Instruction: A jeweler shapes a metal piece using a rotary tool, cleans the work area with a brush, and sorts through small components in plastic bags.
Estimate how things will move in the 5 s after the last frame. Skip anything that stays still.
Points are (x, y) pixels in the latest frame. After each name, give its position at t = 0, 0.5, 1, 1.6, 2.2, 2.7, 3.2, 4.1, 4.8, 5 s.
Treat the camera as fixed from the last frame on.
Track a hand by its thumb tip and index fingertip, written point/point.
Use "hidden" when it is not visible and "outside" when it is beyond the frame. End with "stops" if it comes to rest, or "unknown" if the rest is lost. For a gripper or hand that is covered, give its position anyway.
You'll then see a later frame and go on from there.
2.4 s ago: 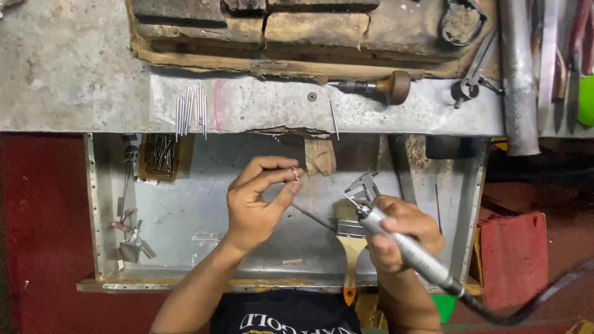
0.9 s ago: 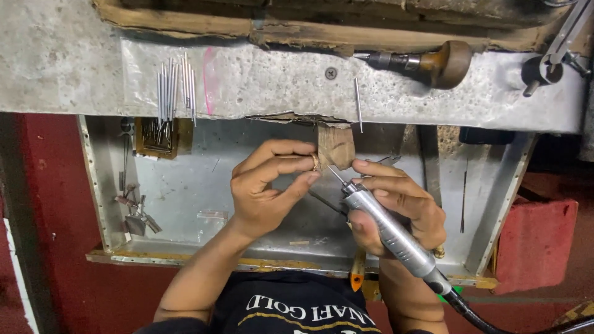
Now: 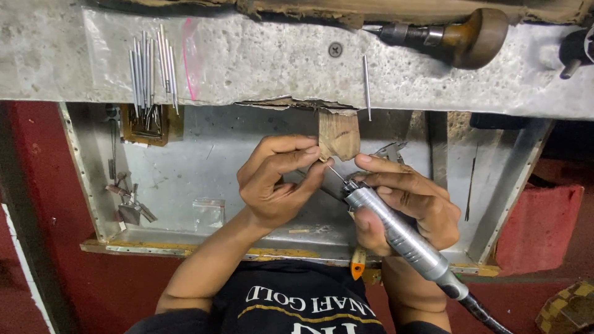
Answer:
right hand: (351, 215)/(371, 198) (347, 216)/(372, 198) (344, 213)/(374, 195) (340, 211)/(368, 188) (351, 215)/(378, 197) (343, 212)/(368, 188) (339, 214)/(368, 187) (339, 213)/(376, 195) (337, 209)/(372, 200) (349, 215)/(381, 197)

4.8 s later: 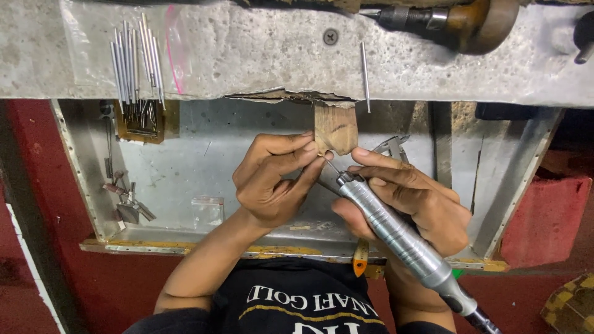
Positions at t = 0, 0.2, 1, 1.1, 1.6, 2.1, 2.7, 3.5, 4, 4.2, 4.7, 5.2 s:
right hand: (335, 207)/(371, 196) (347, 213)/(380, 193) (333, 211)/(372, 191) (333, 212)/(374, 194) (337, 210)/(376, 193) (330, 209)/(372, 193) (337, 211)/(371, 189) (343, 214)/(379, 192) (329, 208)/(370, 188) (327, 206)/(374, 194) (341, 214)/(378, 193) (331, 210)/(373, 191)

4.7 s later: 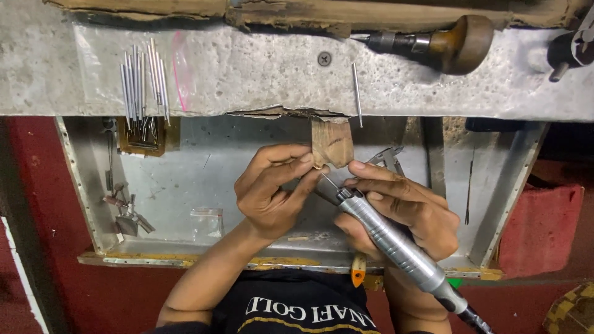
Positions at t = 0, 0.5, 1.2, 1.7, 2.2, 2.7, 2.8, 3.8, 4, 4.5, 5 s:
right hand: (336, 224)/(370, 203) (326, 220)/(366, 201) (327, 219)/(368, 203) (326, 220)/(363, 200) (326, 220)/(367, 201) (331, 222)/(369, 201) (329, 220)/(367, 201) (331, 223)/(369, 203) (326, 219)/(368, 199) stops

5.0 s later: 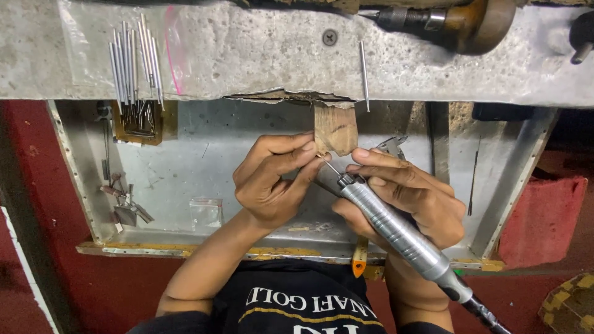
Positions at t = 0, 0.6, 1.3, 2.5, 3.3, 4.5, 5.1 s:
right hand: (329, 209)/(373, 189) (320, 208)/(368, 194) (320, 206)/(369, 194) (317, 203)/(366, 194) (324, 207)/(367, 189) (319, 206)/(368, 192) (330, 214)/(374, 190)

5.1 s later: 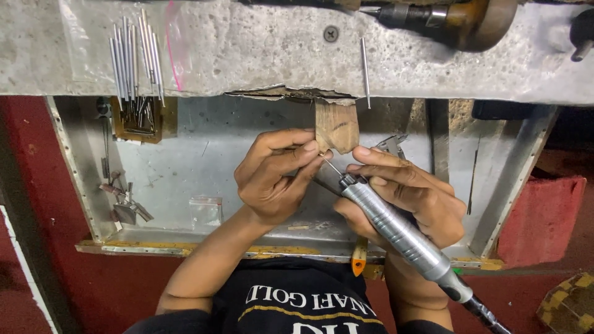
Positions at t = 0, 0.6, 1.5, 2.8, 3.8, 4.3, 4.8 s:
right hand: (330, 211)/(374, 187) (320, 205)/(370, 189) (318, 201)/(370, 194) (318, 197)/(361, 191) (321, 203)/(372, 188) (322, 204)/(373, 189) (319, 201)/(367, 191)

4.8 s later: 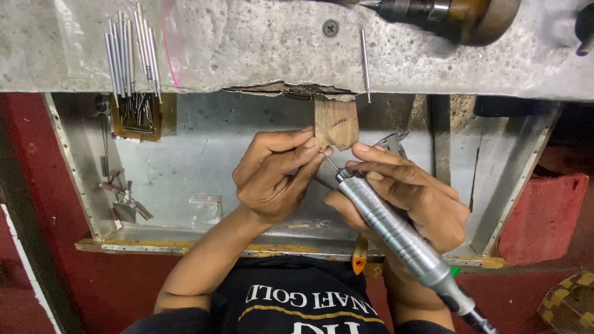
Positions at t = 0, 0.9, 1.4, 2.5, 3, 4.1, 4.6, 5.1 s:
small gold ring: (326, 150) (317, 189) (298, 213) hidden hidden hidden hidden hidden
silver rotary tool handpiece: (395, 231) (440, 166) (422, 116) (422, 116) (422, 116) (422, 116) (422, 116) hidden
paintbrush with orange-tipped handle: (360, 248) (360, 248) (360, 248) (361, 240) (383, 252) (305, 299) (358, 219) (346, 268)
shallow wooden drawer: hidden hidden hidden (277, 128) (277, 128) (277, 128) (279, 73) (279, 132)
left hand: (329, 153)/(312, 146) (317, 194)/(311, 183) (302, 221)/(294, 212) (295, 232)/(304, 222) (310, 236)/(308, 214) (277, 216)/(271, 195) (315, 143)/(305, 124) (326, 217)/(309, 191)
right hand: (319, 199)/(366, 188) (419, 149)/(417, 153) (406, 167)/(415, 143) (352, 185)/(359, 188) (371, 211)/(373, 210) (324, 208)/(320, 200) (374, 215)/(357, 195) (368, 226)/(372, 225)

